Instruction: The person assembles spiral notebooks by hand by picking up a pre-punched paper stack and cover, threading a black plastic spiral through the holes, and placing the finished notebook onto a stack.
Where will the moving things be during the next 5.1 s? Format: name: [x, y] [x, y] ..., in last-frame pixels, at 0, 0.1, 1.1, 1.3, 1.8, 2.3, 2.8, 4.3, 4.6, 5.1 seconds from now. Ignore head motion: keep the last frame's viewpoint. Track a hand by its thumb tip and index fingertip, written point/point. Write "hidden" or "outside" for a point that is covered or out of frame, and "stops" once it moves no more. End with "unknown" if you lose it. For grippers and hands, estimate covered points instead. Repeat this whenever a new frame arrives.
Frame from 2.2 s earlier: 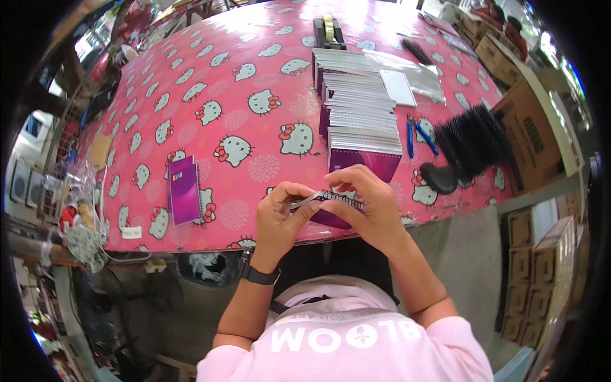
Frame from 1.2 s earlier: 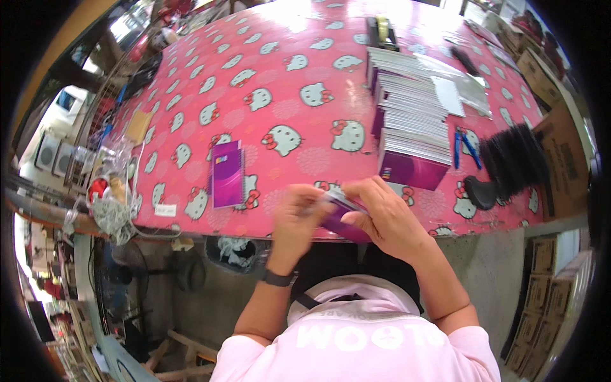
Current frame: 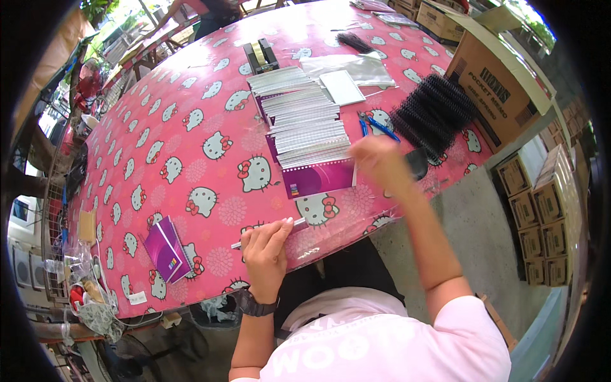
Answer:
purple notebook: [271, 232] [276, 232] [272, 228] [268, 230] [271, 232] [252, 234] [255, 230] [289, 243] [287, 241] [282, 235]
black rubber pad: [416, 163] [416, 163] [416, 163] [416, 163] [416, 163] [416, 163] [416, 163] [318, 238] [311, 228] [306, 225]
black plastic spiral: hidden hidden [305, 205] [325, 207] [331, 217] [340, 221] [344, 218] hidden [304, 243] [300, 242]
left hand: [283, 235]/[289, 220] [287, 233]/[295, 220] [296, 225]/[295, 215] [293, 227]/[293, 217] [296, 228]/[295, 219] [314, 241]/[310, 221] [314, 232]/[310, 215] [293, 251]/[284, 244] [292, 250]/[282, 240] [280, 243]/[256, 222]
right hand: [355, 158]/[353, 152] [410, 132]/[409, 124] [303, 205]/[299, 191] [316, 211]/[309, 201] [319, 223]/[302, 204] [261, 300]/[221, 271] [278, 303]/[221, 283] [327, 244]/[310, 236] [306, 237]/[308, 218] [305, 233]/[301, 222]

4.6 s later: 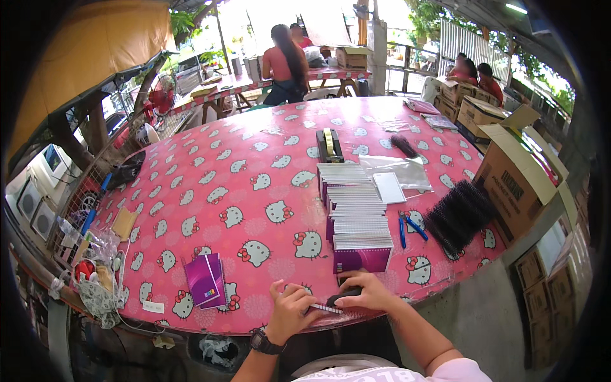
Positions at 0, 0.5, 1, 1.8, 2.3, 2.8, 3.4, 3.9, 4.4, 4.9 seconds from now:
purple notebook: [317, 308] [312, 303] [322, 307] [327, 302] [332, 296] [328, 307] [302, 310] [207, 284] stops
purple notebook: [362, 260] [362, 260] [362, 260] [362, 260] [362, 260] [362, 260] [362, 260] [356, 254] [324, 286] [330, 286]
black rubber pad: [344, 298] [341, 295] [332, 293] [403, 242] [423, 258] stops
black plastic spiral: [334, 310] [330, 309] [331, 311] [325, 294] [337, 286] [319, 290] [292, 294] hidden hidden hidden
left hand: [321, 314]/[317, 304] [312, 307]/[297, 285] [316, 306]/[302, 286] [301, 291]/[305, 280] [317, 287]/[316, 281] [313, 292]/[312, 286] [283, 288]/[282, 285] [236, 252]/[225, 236] [319, 294]/[309, 278] [327, 291]/[340, 280]
right hand: [338, 305]/[341, 292] [339, 301]/[336, 293] [336, 297]/[327, 292] [391, 255]/[403, 235] [335, 300]/[336, 279] [321, 292]/[320, 282] [295, 301]/[295, 290] [369, 251]/[366, 239] [336, 278]/[338, 274] [437, 223]/[440, 222]

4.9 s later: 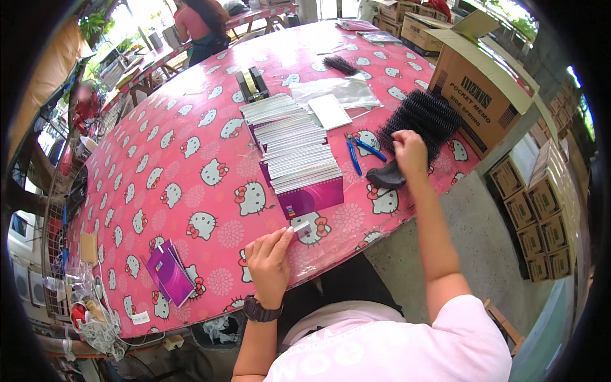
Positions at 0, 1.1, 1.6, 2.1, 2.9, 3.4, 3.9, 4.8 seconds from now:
purple notebook: [282, 238] [273, 245] [273, 243] [273, 243] [273, 247] [273, 248] [280, 247] [282, 251]
black rubber pad: [386, 176] [386, 176] [386, 176] [386, 176] [386, 176] [386, 176] [386, 176] [360, 198]
black plastic spiral: hidden hidden hidden hidden [315, 233] [322, 228] [322, 232] [337, 241]
left hand: [281, 244]/[290, 229] [285, 243]/[288, 232] [293, 237]/[292, 226] [303, 241]/[299, 234] [301, 243]/[297, 237] [299, 243]/[295, 236] [302, 243]/[296, 232] [298, 252]/[291, 244]
right hand: [391, 138]/[394, 136] [396, 141]/[395, 132] [323, 200]/[310, 189] [319, 233]/[303, 223] [316, 237]/[306, 231] [316, 234]/[307, 227] [313, 237]/[300, 222] [366, 208]/[354, 193]

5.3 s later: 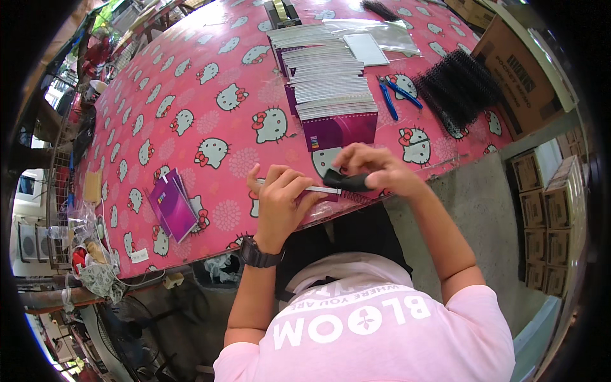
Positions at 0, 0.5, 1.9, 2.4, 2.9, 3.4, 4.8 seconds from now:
purple notebook: [305, 192] [303, 197] [304, 195] [315, 188] [310, 190] [297, 188] [282, 212]
black rubber pad: [347, 180] [345, 179] [302, 167] [407, 137] [415, 140] stops
black plastic spiral: [363, 199] [358, 206] [319, 196] [333, 173] [305, 178] [301, 178] [296, 189]
left hand: [321, 195]/[312, 187] [320, 204]/[307, 193] [315, 203]/[281, 182] [284, 179]/[284, 170] [299, 186]/[290, 176] [290, 188]/[287, 179] [288, 195]/[282, 187]
right hand: [372, 174]/[349, 172] [348, 201]/[338, 188] [298, 186]/[303, 176] [395, 143]/[412, 132] [312, 189]/[305, 167] [307, 183]/[302, 168] [281, 198]/[290, 181]

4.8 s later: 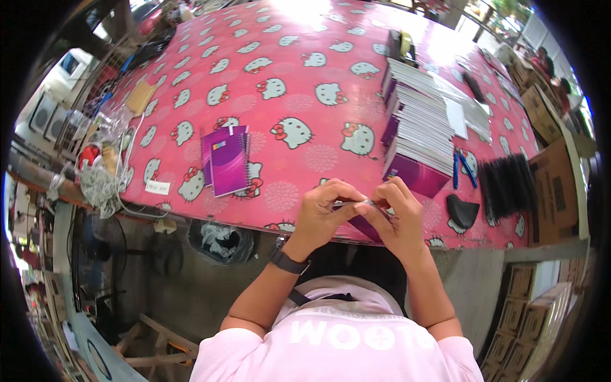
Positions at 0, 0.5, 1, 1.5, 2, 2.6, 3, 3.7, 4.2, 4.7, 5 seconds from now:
purple notebook: [361, 220] [294, 171] [225, 160] stops
purple notebook: [417, 176] [417, 176] [408, 166] [359, 191] [349, 194] [354, 198] [356, 199] [356, 191] [361, 197] stops
black plastic spiral: [372, 205] [295, 150] hidden hidden hidden hidden hidden hidden hidden hidden hidden
black plastic spiral: hidden hidden hidden hidden hidden hidden hidden [391, 189] [417, 207] [412, 211] [408, 213]
left hand: [361, 207]/[359, 198] [258, 163]/[251, 152] [248, 172]/[218, 158] [344, 195]/[342, 181] [365, 205]/[379, 198] [372, 208]/[389, 200] [376, 207]/[389, 199] [381, 203]/[389, 191] [385, 208]/[391, 199] stops
right hand: [358, 207]/[372, 197] [367, 187]/[376, 159] [418, 168]/[423, 157] [391, 203]/[397, 192] [418, 200]/[418, 191] [477, 188]/[481, 187] [489, 183]/[493, 176] [397, 190]/[400, 174] [405, 213]/[405, 198] [405, 209]/[407, 206] [403, 215]/[403, 205]

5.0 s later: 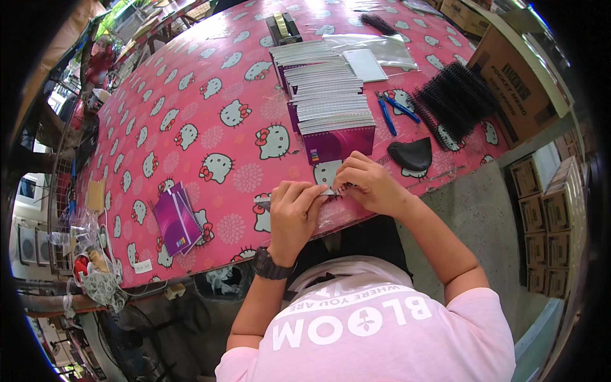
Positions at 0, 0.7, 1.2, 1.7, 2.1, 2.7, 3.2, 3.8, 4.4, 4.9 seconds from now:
purple notebook: [296, 197] [291, 201] [299, 206] [301, 207] [292, 206] [307, 204] [312, 206] [310, 202] [306, 208] [306, 211]
black rubber pad: [411, 154] [406, 155] [348, 195] [330, 191] [320, 200] [313, 179] [326, 176] [404, 135] stops
black plastic spiral: [349, 188] [369, 189] [348, 200] [329, 210] [323, 207] [317, 203] [319, 204] [315, 189] [308, 194] [303, 192]
left hand: [324, 197]/[322, 188] [333, 201]/[326, 195] [313, 209]/[305, 202] [312, 212]/[299, 183] [300, 209]/[270, 180] [303, 209]/[284, 195] [296, 203]/[284, 191] [295, 191]/[293, 181] [288, 194]/[286, 186] [291, 198]/[291, 190]
right hand: [346, 192]/[339, 184] [397, 163]/[421, 141] [352, 203]/[338, 192] [337, 206]/[329, 193] [324, 199]/[314, 189] [310, 193]/[310, 182] [327, 188]/[330, 164] [313, 196]/[311, 169] [299, 198]/[294, 177] [304, 198]/[301, 185]

